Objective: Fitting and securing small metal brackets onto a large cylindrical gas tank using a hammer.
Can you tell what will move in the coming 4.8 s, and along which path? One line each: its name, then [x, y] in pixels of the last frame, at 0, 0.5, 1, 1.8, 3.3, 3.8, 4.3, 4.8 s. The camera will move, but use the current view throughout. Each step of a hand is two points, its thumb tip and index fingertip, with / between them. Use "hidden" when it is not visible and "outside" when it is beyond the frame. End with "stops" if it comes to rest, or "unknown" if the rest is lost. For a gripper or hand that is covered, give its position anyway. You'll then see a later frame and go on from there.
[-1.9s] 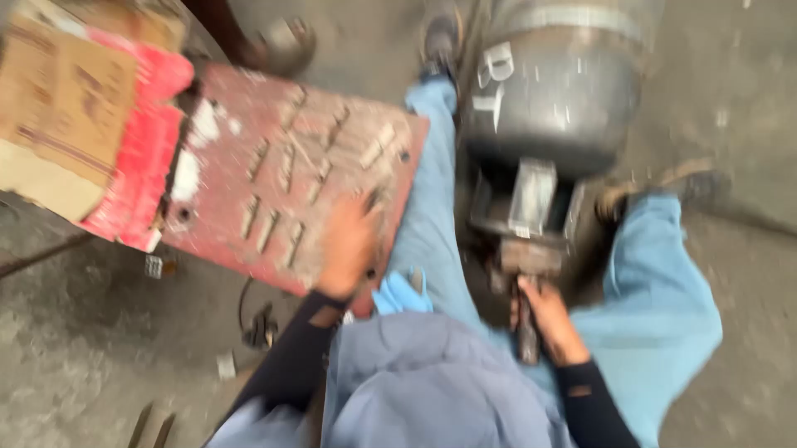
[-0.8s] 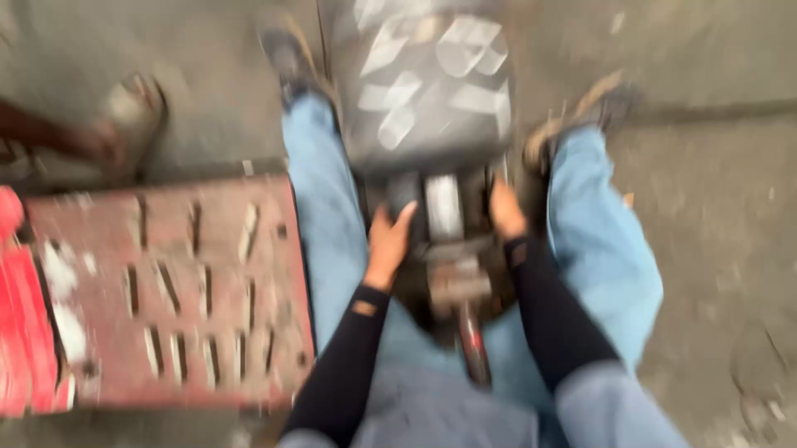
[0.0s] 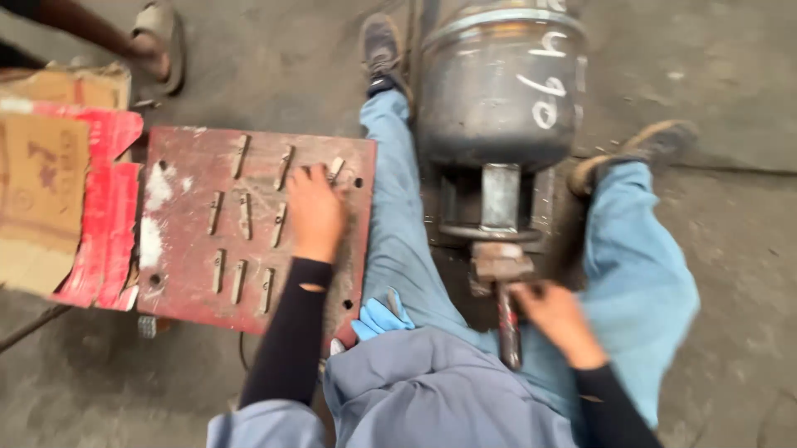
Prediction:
short heavy hammer: [504, 286] [511, 239] [510, 242] [542, 239] [769, 271] [509, 259] outside [563, 251]
steel number punch marked 5: [334, 172] [469, 200] [518, 184] [425, 136] [335, 174] stops
steel number punch marked 4: [283, 167] [283, 167] [283, 167] [283, 167] [524, 188] [513, 183] [517, 183] [298, 152]
left hand: [343, 189]/[324, 171] [486, 210]/[483, 198] [521, 190]/[530, 178] [419, 156]/[419, 138] [523, 196]/[526, 184] [523, 189]/[525, 179] [509, 198]/[515, 184] [293, 166]/[291, 160]
right hand: [517, 284]/[530, 289] [518, 263]/[535, 255] [526, 261]/[544, 253] [523, 273]/[540, 262] [662, 254]/[644, 249] [529, 277]/[546, 270] [746, 276]/[691, 267] [538, 281]/[560, 274]

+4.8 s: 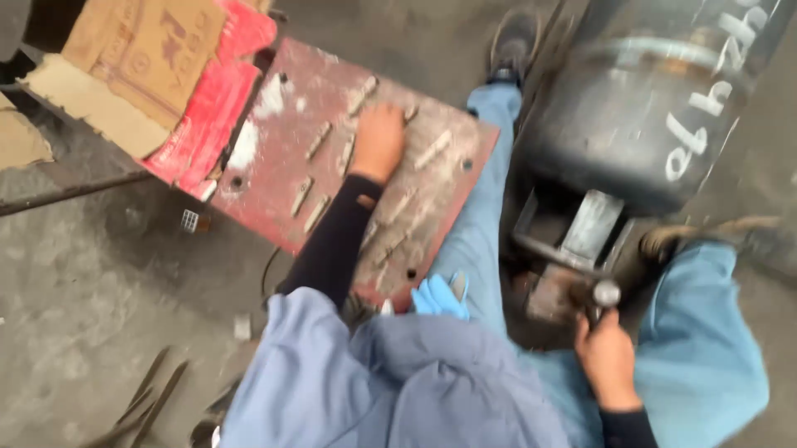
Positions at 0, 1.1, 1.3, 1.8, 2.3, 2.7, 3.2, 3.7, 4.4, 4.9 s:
short heavy hammer: [600, 301] [597, 294] [642, 290] [621, 280] [617, 292] [601, 286] [610, 287] [611, 283] [714, 290] [657, 298]
steel number punch: [345, 154] [613, 211] [608, 225] [551, 165] [348, 151] stops
steel number punch: [341, 230] [341, 230] [341, 230] [341, 230] [341, 230] [337, 226] [613, 209] [617, 218] [597, 207] [605, 210]
left hand: [398, 126]/[398, 121] [611, 221]/[617, 208] [598, 231]/[614, 220] [533, 180]/[540, 165] [299, 212]/[295, 207] [346, 242]/[324, 240] [608, 221]/[619, 206] [607, 225]/[624, 214] [594, 217]/[603, 205] [597, 216]/[608, 203]
right hand: [581, 317]/[603, 319] [586, 311]/[604, 315] [626, 309]/[640, 312] [598, 298]/[619, 301] [596, 307]/[620, 308] [584, 301]/[604, 297] [594, 302]/[609, 305] [597, 297]/[613, 295] [688, 301]/[683, 308] [639, 313]/[642, 311]

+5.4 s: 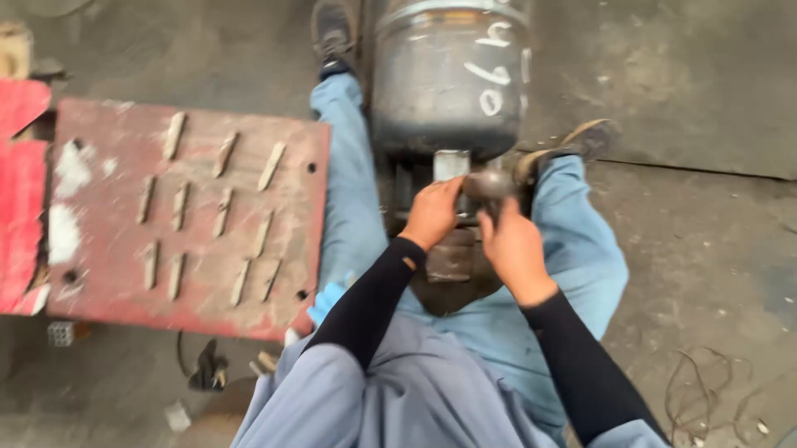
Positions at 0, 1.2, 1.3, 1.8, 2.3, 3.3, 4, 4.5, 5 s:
gray steel gas cylinder: [448, 75] [448, 75] [448, 75] [448, 75] [448, 75] [448, 75] [448, 75] [465, 77] outside
short heavy hammer: [489, 190] [503, 245] [518, 243] [778, 229] [489, 237] [763, 200] [466, 258] [471, 250] [471, 250]
steel number punch: [458, 184] [226, 268] stops
steel number punch marked 0: [223, 212] [433, 179] [460, 168] [470, 179] [226, 202] stops
steel number punch: [263, 233] [263, 233] [263, 233] [263, 233] [263, 233] [480, 181] [277, 207] [279, 219] [279, 219]
left hand: [456, 196]/[468, 182] [443, 188]/[441, 175] [468, 178]/[468, 164] [467, 188]/[474, 175] [225, 218]/[216, 208] [482, 187]/[487, 175] [280, 223]/[268, 209] [430, 201]/[440, 190] [517, 104]/[507, 106]
right hand: [500, 223]/[516, 229] [492, 263]/[501, 272] [503, 263]/[511, 273] [654, 238]/[635, 219] [486, 261]/[505, 257] [677, 232]/[662, 240] [456, 273]/[460, 282] [513, 205]/[499, 202] [564, 104]/[550, 96]

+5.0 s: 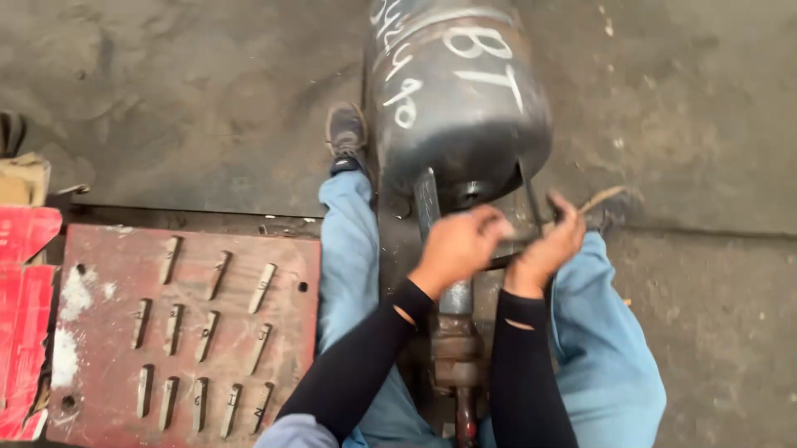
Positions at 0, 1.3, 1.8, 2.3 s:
gray steel gas cylinder: [458, 100] hidden hidden [41, 157]
short heavy hammer: [458, 380] [458, 380] [458, 380] [448, 354]
right hand: [563, 209]/[548, 198] [520, 243]/[532, 233] [514, 269]/[525, 259] [468, 335]/[499, 304]

